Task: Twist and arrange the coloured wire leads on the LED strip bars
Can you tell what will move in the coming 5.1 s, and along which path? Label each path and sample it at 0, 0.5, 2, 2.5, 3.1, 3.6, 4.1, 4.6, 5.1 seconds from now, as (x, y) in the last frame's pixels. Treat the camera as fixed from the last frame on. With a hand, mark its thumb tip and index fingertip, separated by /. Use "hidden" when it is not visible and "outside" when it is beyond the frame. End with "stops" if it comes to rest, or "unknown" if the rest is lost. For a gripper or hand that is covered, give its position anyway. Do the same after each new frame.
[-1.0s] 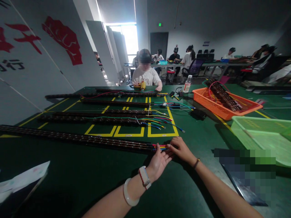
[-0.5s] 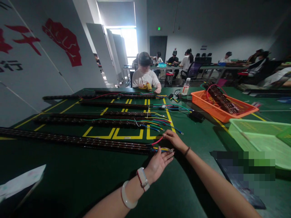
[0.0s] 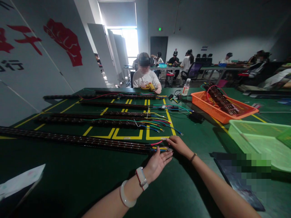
left hand: (159, 147)/(170, 150) (160, 146)/(168, 151) (164, 150)/(171, 157) (165, 152)/(170, 157) (167, 153)/(172, 158) (159, 146)/(165, 149) (159, 146)/(165, 148) (158, 145)/(169, 149) (158, 146)/(168, 149)
right hand: (166, 140)/(169, 146) (166, 144)/(169, 148) (166, 147)/(172, 147) (163, 149)/(161, 136) (159, 149)/(161, 146) (161, 151)/(162, 151) (161, 156)/(158, 149) (167, 153)/(169, 150) (167, 151)/(170, 153)

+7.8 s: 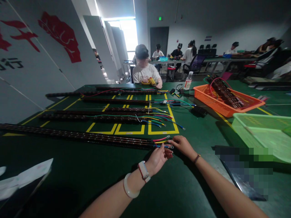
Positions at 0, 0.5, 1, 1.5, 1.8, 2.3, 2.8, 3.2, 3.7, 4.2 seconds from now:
left hand: (164, 143)/(170, 146) (164, 143)/(170, 147) (170, 147)/(174, 152) (171, 149)/(174, 155) (172, 148)/(174, 155) (172, 149)/(175, 156) (171, 148)/(177, 154) (160, 141)/(169, 143) (161, 142)/(166, 143) (162, 142)/(169, 144)
right hand: (168, 140)/(174, 145) (171, 147)/(175, 150) (171, 144)/(174, 149) (170, 145)/(174, 149) (178, 135)/(178, 143) (170, 137)/(168, 134) (162, 147)/(164, 145) (163, 146)/(165, 148) (165, 151)/(160, 144) (168, 148)/(163, 142)

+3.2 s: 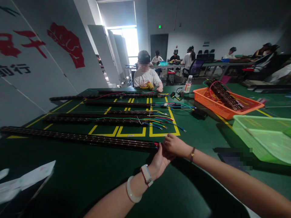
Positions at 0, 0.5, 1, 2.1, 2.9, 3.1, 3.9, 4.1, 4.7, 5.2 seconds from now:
coloured wire leads of LED bar bundle: (158, 146) (159, 147) (159, 147) (165, 147) (161, 144) stops
left hand: (161, 143)/(170, 145) (163, 144)/(168, 145) (163, 144)/(170, 146) (163, 143)/(173, 147) (164, 143)/(176, 149) (164, 143)/(176, 149) (163, 143)/(174, 149) (164, 144)/(174, 150) (165, 145)/(173, 151) (164, 145)/(173, 152)
right hand: (164, 148)/(166, 150) (166, 153)/(161, 146) (170, 150)/(164, 144) (172, 145)/(174, 148) (160, 126)/(163, 129) (160, 126)/(163, 129) (172, 145)/(178, 150) (171, 142)/(176, 147) (170, 138)/(171, 142) (171, 141)/(175, 146)

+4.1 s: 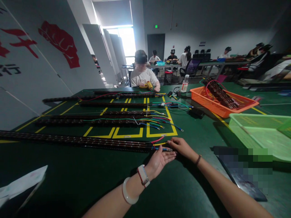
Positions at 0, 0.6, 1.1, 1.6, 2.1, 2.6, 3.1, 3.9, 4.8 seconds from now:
left hand: (161, 144)/(171, 150) (162, 146)/(170, 151) (162, 145)/(170, 153) (162, 145)/(170, 150) (171, 151)/(173, 158) (172, 151)/(173, 160) (172, 152)/(173, 159) (169, 150)/(174, 161) (161, 145)/(170, 151)
right hand: (168, 142)/(174, 147) (167, 138)/(169, 143) (169, 141)/(173, 146) (168, 148)/(173, 151) (167, 147)/(171, 150) (176, 134)/(174, 140) (162, 146)/(160, 136) (161, 147)/(164, 147) (164, 151)/(164, 150)

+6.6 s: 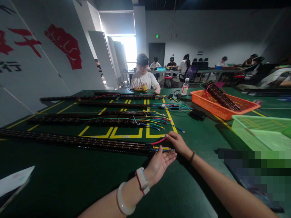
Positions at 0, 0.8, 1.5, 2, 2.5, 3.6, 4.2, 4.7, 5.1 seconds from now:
left hand: (161, 144)/(172, 150) (160, 144)/(172, 149) (161, 144)/(170, 150) (161, 144)/(170, 148) (162, 145)/(171, 148) (172, 152)/(177, 160) (172, 152)/(177, 161) (173, 152)/(178, 161) (168, 149)/(175, 151)
right hand: (165, 135)/(169, 141) (169, 144)/(174, 149) (167, 138)/(170, 142) (170, 141)/(176, 149) (170, 148)/(174, 152) (170, 143)/(171, 139) (162, 149)/(162, 141) (161, 149)/(165, 148) (163, 148)/(165, 149)

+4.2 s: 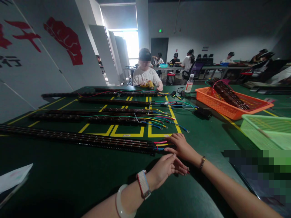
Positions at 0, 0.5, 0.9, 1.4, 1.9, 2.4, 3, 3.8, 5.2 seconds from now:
left hand: (177, 154)/(182, 164) (177, 154)/(183, 165) (172, 150)/(180, 153) (166, 145)/(173, 149) (163, 144)/(172, 147) (162, 144)/(177, 149) (165, 144)/(179, 152) (166, 145)/(180, 155) (167, 146)/(176, 153)
right hand: (165, 150)/(165, 141) (164, 150)/(168, 149) (166, 149)/(168, 150) (169, 151)/(165, 148) (170, 153)/(163, 148) (174, 151)/(177, 149) (172, 138)/(174, 145) (165, 129)/(167, 135) (171, 138)/(174, 142)

